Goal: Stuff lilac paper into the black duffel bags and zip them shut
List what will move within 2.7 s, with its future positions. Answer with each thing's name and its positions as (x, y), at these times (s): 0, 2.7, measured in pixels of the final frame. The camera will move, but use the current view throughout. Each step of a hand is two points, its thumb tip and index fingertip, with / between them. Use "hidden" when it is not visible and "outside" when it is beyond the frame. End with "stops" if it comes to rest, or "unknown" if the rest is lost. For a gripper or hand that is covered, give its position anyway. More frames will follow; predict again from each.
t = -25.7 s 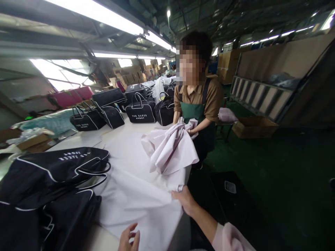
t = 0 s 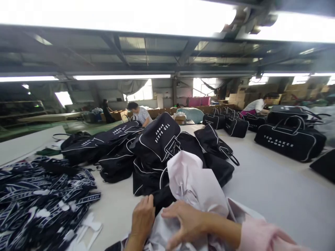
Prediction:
lilac stuffing paper: (191, 202) (178, 214)
black duffel bag: (154, 227) outside
left hand: (149, 205)/(152, 203) outside/(144, 250)
right hand: (168, 241)/(161, 225) (153, 242)/(152, 235)

